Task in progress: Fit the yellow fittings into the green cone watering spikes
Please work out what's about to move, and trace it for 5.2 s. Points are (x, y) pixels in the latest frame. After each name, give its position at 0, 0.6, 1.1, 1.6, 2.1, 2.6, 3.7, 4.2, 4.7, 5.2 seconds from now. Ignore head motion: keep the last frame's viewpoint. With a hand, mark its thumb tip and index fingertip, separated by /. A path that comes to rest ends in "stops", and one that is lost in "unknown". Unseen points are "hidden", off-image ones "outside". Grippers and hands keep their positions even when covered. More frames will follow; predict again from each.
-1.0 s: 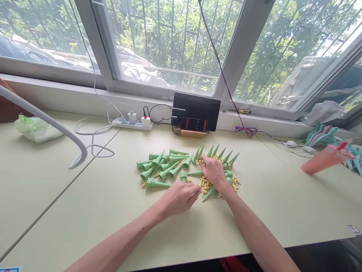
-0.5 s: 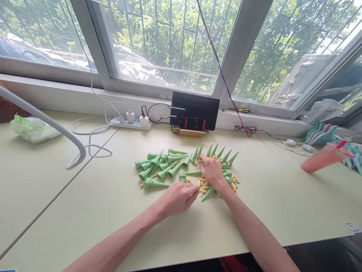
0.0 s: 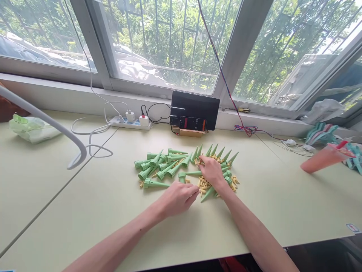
green cone watering spike: (188, 175) (188, 175) (188, 175) (189, 174) (187, 170) (182, 182) (184, 179) stops
small yellow fitting: (197, 161) (198, 161) (199, 163) (200, 160) (198, 160) (187, 172) stops
left hand: (195, 191)/(189, 200) (195, 191)/(190, 201) (192, 184)/(190, 193) (184, 175)/(186, 174) (182, 175)/(184, 175) (183, 170)/(187, 169) (183, 169)/(186, 166) (182, 168)/(185, 166) (183, 168)/(185, 166) (186, 170)/(187, 167)
right hand: (201, 164)/(198, 160) (200, 165)/(198, 160) (201, 164)/(198, 160) (201, 164)/(200, 160) (200, 162)/(196, 160) (193, 169)/(187, 167) (193, 170)/(188, 167) (191, 171)/(185, 168) stops

